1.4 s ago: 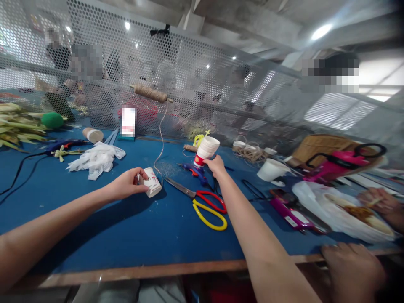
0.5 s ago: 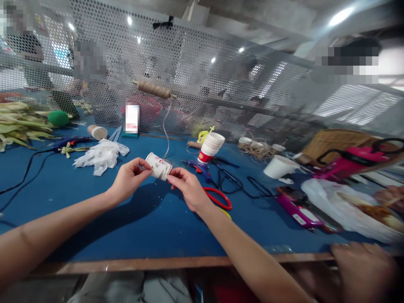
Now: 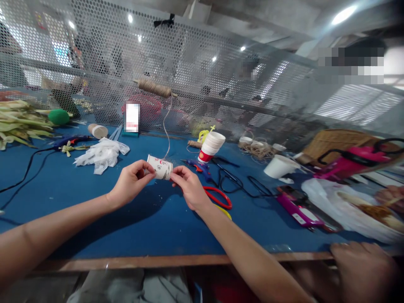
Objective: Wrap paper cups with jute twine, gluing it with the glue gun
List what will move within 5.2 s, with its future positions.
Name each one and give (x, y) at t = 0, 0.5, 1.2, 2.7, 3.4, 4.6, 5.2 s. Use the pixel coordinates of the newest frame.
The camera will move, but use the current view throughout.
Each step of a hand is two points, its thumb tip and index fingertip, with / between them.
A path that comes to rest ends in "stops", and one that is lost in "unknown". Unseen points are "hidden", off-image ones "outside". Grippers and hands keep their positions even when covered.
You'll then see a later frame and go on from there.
white printed paper cup: (160, 168) (157, 172) (153, 170) (155, 174) stops
stack of red and white paper cups: (211, 146) (211, 146) (211, 146) (211, 146) (210, 146) (222, 132) (221, 130)
left hand: (154, 174)/(152, 175) (156, 175)/(155, 165) (153, 168)/(152, 163) (155, 173)/(155, 167) stops
right hand: (169, 175)/(172, 173) (166, 177)/(169, 177) (172, 174)/(179, 182) (213, 146)/(219, 136) (210, 147)/(217, 140) (222, 134)/(235, 125) (222, 133)/(233, 124)

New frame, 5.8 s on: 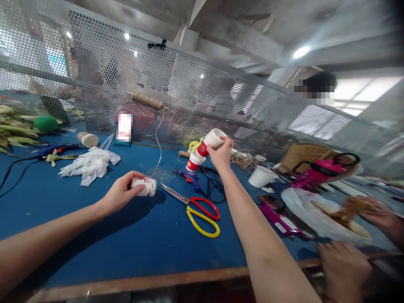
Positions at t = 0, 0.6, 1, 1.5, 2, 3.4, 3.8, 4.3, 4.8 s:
stack of red and white paper cups: (211, 142) (198, 156) stops
blue glue gun: (189, 178) (189, 178) (189, 178) (189, 178) (189, 178) (189, 178) (189, 176) (201, 167) (181, 182)
left hand: (145, 185)/(145, 180) (145, 182)/(146, 175) (144, 176)/(144, 170) (147, 184)/(145, 165) (150, 197)/(154, 177) (149, 188)/(148, 171) (146, 178)/(143, 168) (144, 180)/(141, 168) (143, 178)/(141, 165)
right hand: (210, 146)/(220, 138) (180, 159)/(178, 168) (164, 179)/(158, 176) (157, 189)/(160, 177) (168, 177)/(156, 180) (182, 170)/(183, 177) (193, 183)/(195, 184) (194, 174)/(198, 176) (175, 188)/(176, 188)

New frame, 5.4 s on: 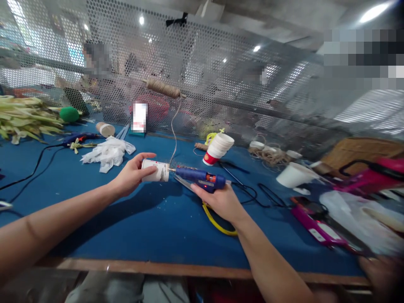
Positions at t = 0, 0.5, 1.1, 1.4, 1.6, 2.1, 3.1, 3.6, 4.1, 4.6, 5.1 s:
blue glue gun: (201, 178) (200, 180) (199, 180) (201, 177) (201, 178) (201, 178) (204, 176) (203, 179) (214, 169) (208, 171) (201, 178)
right hand: (193, 185)/(193, 188) (193, 186)/(192, 188) (192, 188)/(191, 188) (193, 185)/(193, 188) (193, 185)/(193, 190) (192, 186)/(194, 193) (194, 185)/(198, 194) (193, 187)/(197, 194) (202, 177)/(202, 183) (199, 180)/(197, 184) (192, 187)/(193, 190)

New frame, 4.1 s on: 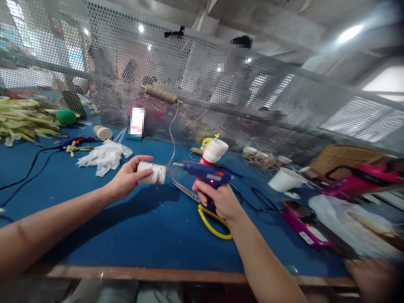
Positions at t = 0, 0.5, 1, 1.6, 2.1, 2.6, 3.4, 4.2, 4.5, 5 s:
white printed paper cup: (152, 173) (153, 174) (152, 174) (153, 173) (156, 171) (159, 173) (158, 177) (162, 192) (161, 191) (159, 190)
blue glue gun: (208, 173) (202, 175) (196, 182) (202, 173) (204, 169) (200, 175) (205, 180) stops
left hand: (153, 170)/(152, 159) (154, 171)/(152, 159) (154, 170)/(152, 159) (153, 170)/(152, 158) (157, 175)/(155, 158) (158, 180)/(156, 158) (160, 174)/(155, 159) (166, 195)/(170, 178) (165, 194)/(167, 181) (164, 189)/(165, 184)
right hand: (196, 181)/(197, 187) (194, 184)/(192, 188) (187, 191)/(188, 194) (195, 183)/(192, 186) (198, 174)/(203, 179) (198, 172)/(201, 175) (171, 188)/(174, 190) (178, 180)/(168, 184) (180, 177)/(164, 179) (205, 163)/(199, 165)

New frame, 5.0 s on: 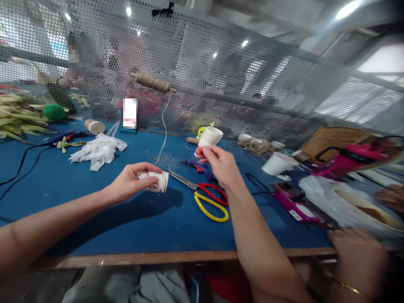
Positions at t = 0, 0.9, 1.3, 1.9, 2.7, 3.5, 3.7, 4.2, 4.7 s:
white printed paper cup: (155, 180) (149, 171) stops
blue glue gun: (200, 167) (194, 161) (190, 171) (189, 171) (189, 174) (191, 172) stops
left hand: (160, 179)/(161, 174) (151, 163)/(153, 165) (149, 162)/(151, 163) (150, 162)/(151, 163) (150, 163)/(152, 164) (150, 164)/(152, 165) stops
right hand: (200, 151)/(194, 153) (185, 172)/(183, 173) (181, 180)/(185, 184) (182, 181)/(187, 186) (183, 183)/(189, 189) (184, 182)/(189, 187) stops

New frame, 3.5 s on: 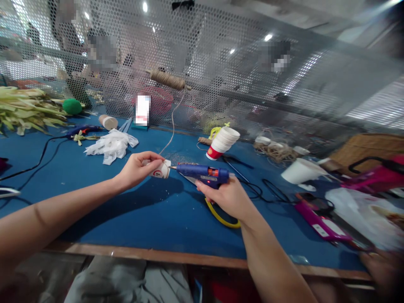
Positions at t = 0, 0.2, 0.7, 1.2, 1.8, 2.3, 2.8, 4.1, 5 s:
blue glue gun: (205, 173) (206, 173) (207, 173) (208, 173) (209, 173) (211, 171) (211, 171) (211, 171) (215, 165)
right hand: (196, 183)/(201, 188) (197, 182)/(201, 188) (197, 181)/(201, 187) (198, 182)/(203, 187) (200, 183)/(205, 189) (201, 180)/(204, 188) (200, 181)/(202, 187) (201, 182)/(201, 184) (204, 177)/(205, 181)

